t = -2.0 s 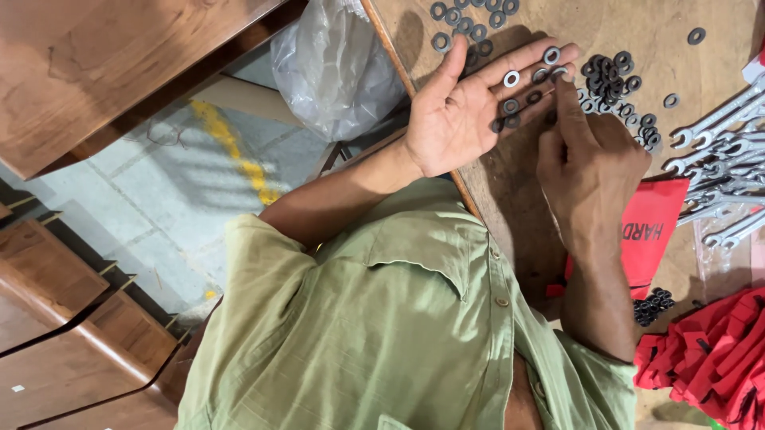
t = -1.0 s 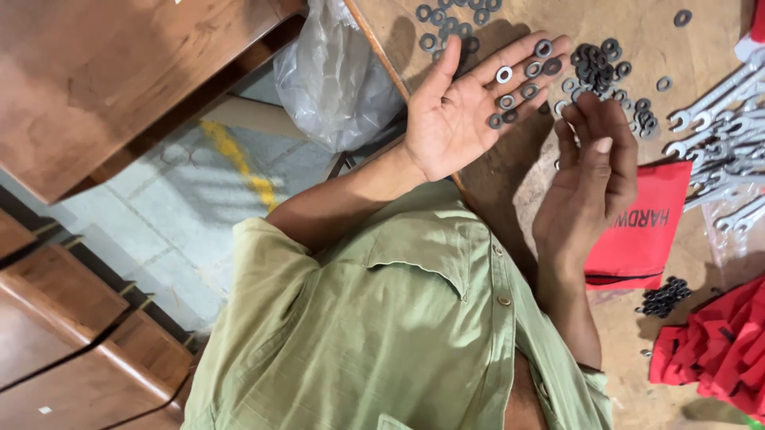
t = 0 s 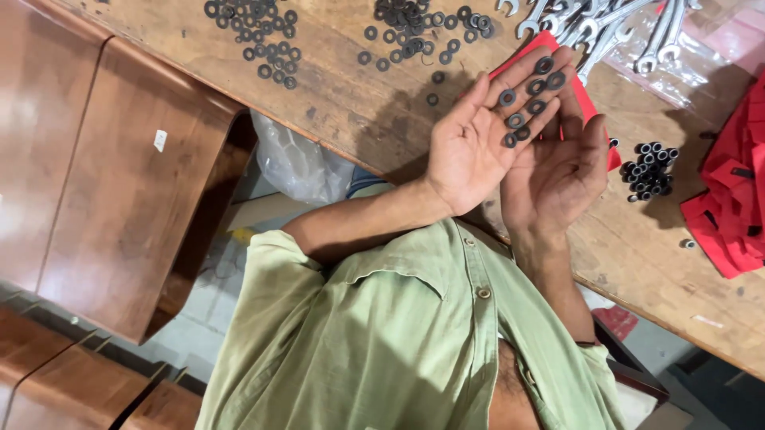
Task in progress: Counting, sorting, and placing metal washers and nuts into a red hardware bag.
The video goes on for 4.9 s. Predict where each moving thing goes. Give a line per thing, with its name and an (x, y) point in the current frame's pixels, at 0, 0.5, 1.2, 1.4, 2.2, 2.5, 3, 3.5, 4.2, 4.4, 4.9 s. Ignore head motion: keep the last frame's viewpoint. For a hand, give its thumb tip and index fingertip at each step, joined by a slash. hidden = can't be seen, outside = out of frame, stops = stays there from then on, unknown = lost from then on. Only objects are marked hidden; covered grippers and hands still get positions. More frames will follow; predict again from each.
red HARDWARE zip bag: (581, 102) (581, 102) (581, 102) (581, 102) (582, 121) (628, 136) (679, 128) (672, 116) (623, 98) (588, 92) (537, 91)
handful of dark metal washers: (528, 100) (529, 103) (536, 134) (537, 140) (616, 229) (594, 194) (623, 167) hidden hidden hidden hidden
left hand: (480, 69)/(544, 49) (484, 75)/(543, 53) (522, 97)/(544, 143) (535, 103)/(554, 150) (565, 175)/(573, 162) (588, 177)/(606, 164) (608, 134)/(633, 123) (603, 146)/(625, 129) (581, 139)/(602, 119) (562, 128)/(579, 108) (503, 160)/(511, 120)
right hand: (608, 125)/(568, 85) (603, 128)/(565, 87) (576, 118)/(542, 105) (574, 127)/(545, 105) (671, 225)/(633, 203) (632, 184)/(606, 171) (684, 160)/(632, 143) outside/(643, 86) (600, 193)/(621, 131) (536, 196)/(574, 134) (517, 184)/(528, 150)

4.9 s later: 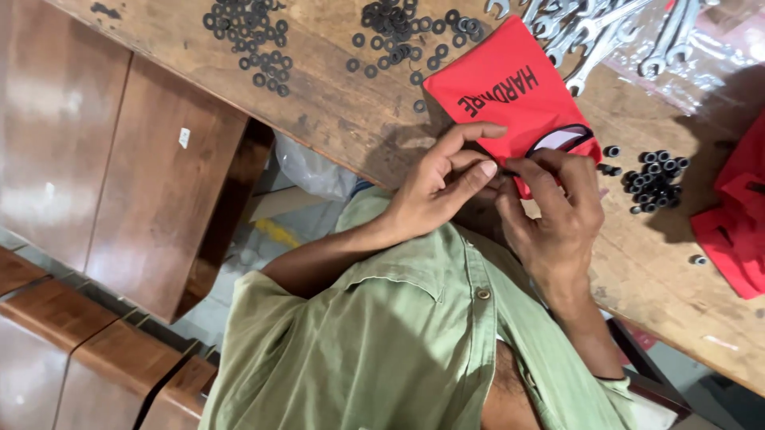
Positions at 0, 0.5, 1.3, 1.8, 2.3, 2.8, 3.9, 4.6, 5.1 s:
red HARDWARE zip bag: (512, 102) (507, 112) (586, 170) (634, 82) (621, 27) outside outside outside hidden
left hand: (487, 169)/(497, 129) (505, 177)/(509, 161) (495, 182)/(518, 158) (542, 165)/(568, 101) (517, 102)/(518, 54) (477, 147)/(475, 105) (479, 162)/(485, 152) (475, 153)/(482, 139) (484, 154)/(483, 133)
right hand: (503, 192)/(509, 158) (519, 180)/(529, 176) (562, 157)/(573, 145) (606, 141)/(618, 133) (584, 113)/(585, 104) outside outside unknown

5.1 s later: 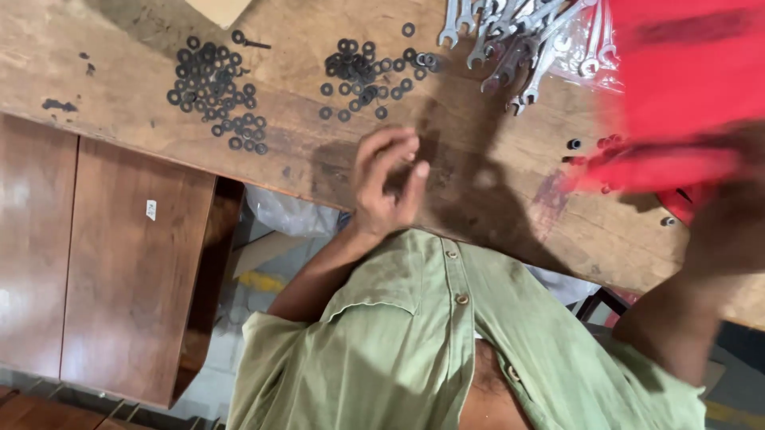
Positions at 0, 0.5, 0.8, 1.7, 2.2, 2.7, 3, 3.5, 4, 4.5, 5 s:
red HARDWARE zip bag: (681, 90) (451, 144) (447, 145) (451, 147) (461, 154) (505, 163) (458, 152) (435, 157) (432, 151) stops
silver open-end wrench: hidden hidden (534, 73) (567, 136) (499, 189) hidden hidden hidden hidden hidden hidden
left hand: (422, 159)/(415, 140) (487, 198)/(479, 168) (484, 191)/(478, 168) (481, 184)/(474, 179) (490, 195)/(485, 185) (488, 171)/(484, 167) (481, 192)/(477, 186) (509, 183)/(504, 172) (500, 159)/(511, 152) (477, 130)/(513, 136) (477, 130)/(514, 133)
right hand: (614, 179)/(614, 165) (540, 105)/(543, 97) (537, 78)/(553, 86) (582, 143)/(574, 161) (509, 205)/(505, 177) (572, 229)/(563, 211) (608, 200)/(607, 184) (542, 174)/(541, 159) (534, 174)/(537, 154) (545, 143)/(542, 121) (581, 161)/(587, 152)

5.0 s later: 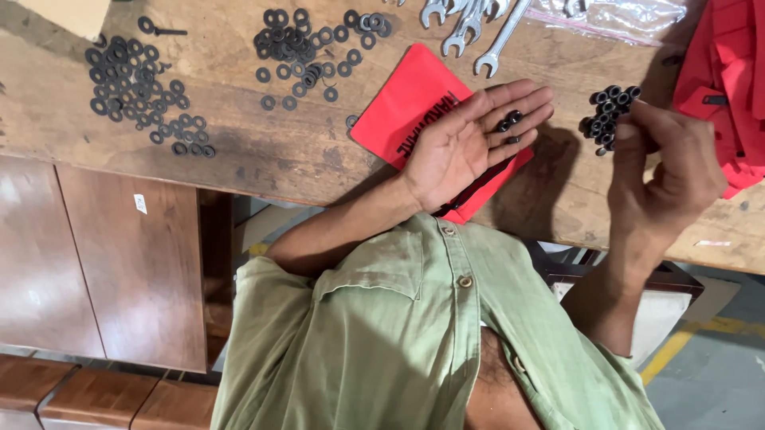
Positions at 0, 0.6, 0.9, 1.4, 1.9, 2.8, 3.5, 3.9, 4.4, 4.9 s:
left hand: (478, 95)/(528, 91) (487, 115)/(529, 91) (480, 113)/(526, 90) (474, 107)/(526, 91) stops
right hand: (616, 128)/(625, 117) (609, 111)/(629, 88) (597, 109)/(602, 85) (587, 113)/(574, 82) (597, 104)/(594, 75) (631, 117)/(632, 95) (643, 153)/(639, 140) (594, 140)/(606, 131) (605, 156)/(609, 144) (574, 156)/(588, 145)

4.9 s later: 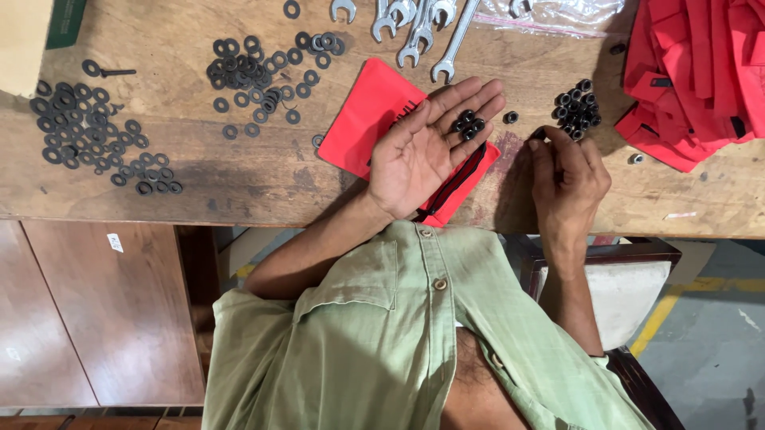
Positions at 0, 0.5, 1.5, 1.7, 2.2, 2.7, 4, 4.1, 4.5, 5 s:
red HARDWARE zip bag: (386, 128) (386, 128) (386, 128) (386, 128) (386, 128) (386, 128) (454, 116) (447, 109) (464, 118) (488, 120)
handful of black nuts: (467, 124) (469, 123) (471, 127) (474, 126) (479, 116) (501, 139) (506, 176) (505, 180) (486, 163) hidden
few black nuts: hidden hidden (545, 117) (549, 116) (496, 127) hidden hidden hidden hidden hidden
left hand: (425, 104)/(479, 81) (429, 105)/(481, 81) (425, 109)/(479, 85) (422, 103)/(482, 80) (436, 90)/(489, 83) (486, 118)/(529, 107) (433, 128)/(433, 113) (419, 123)/(418, 108) (451, 151)/(459, 136) (435, 139)/(443, 124)
right hand: (535, 144)/(547, 132) (551, 142)/(546, 130) (610, 124)/(561, 85) (657, 111)/(574, 78) (614, 158)/(551, 87) (524, 104)/(496, 78) (551, 153)/(487, 144) (552, 157)/(486, 144) (533, 132)/(475, 127) (594, 108)/(444, 93)

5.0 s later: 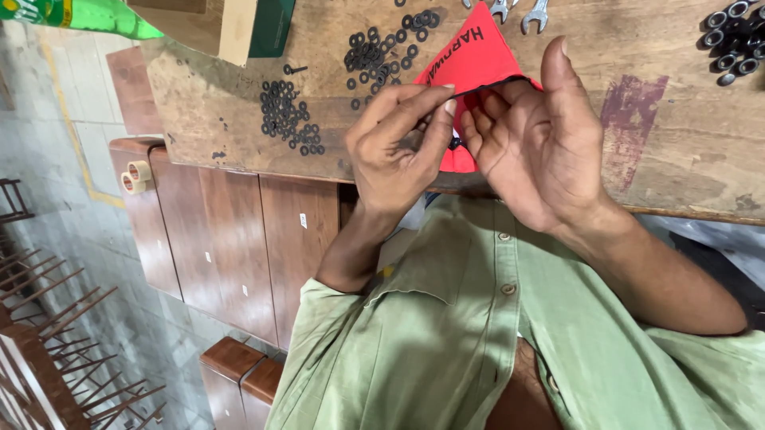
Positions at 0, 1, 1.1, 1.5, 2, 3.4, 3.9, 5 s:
red HARDWARE zip bag: (480, 74) (460, 119) stops
left hand: (444, 102)/(444, 85) (449, 168)/(441, 153) (423, 177)/(415, 165) (412, 149)/(394, 138) (423, 117)/(409, 108) (384, 154)/(424, 113) (381, 153)/(422, 113) (384, 148)/(425, 107)
right hand: (572, 34)/(457, 64) (515, 106)/(504, 99) (495, 106)/(477, 100) (513, 82)/(492, 77) (506, 81)/(488, 74) (436, 137)/(423, 128) (456, 82)/(450, 77) (422, 109)/(414, 106)

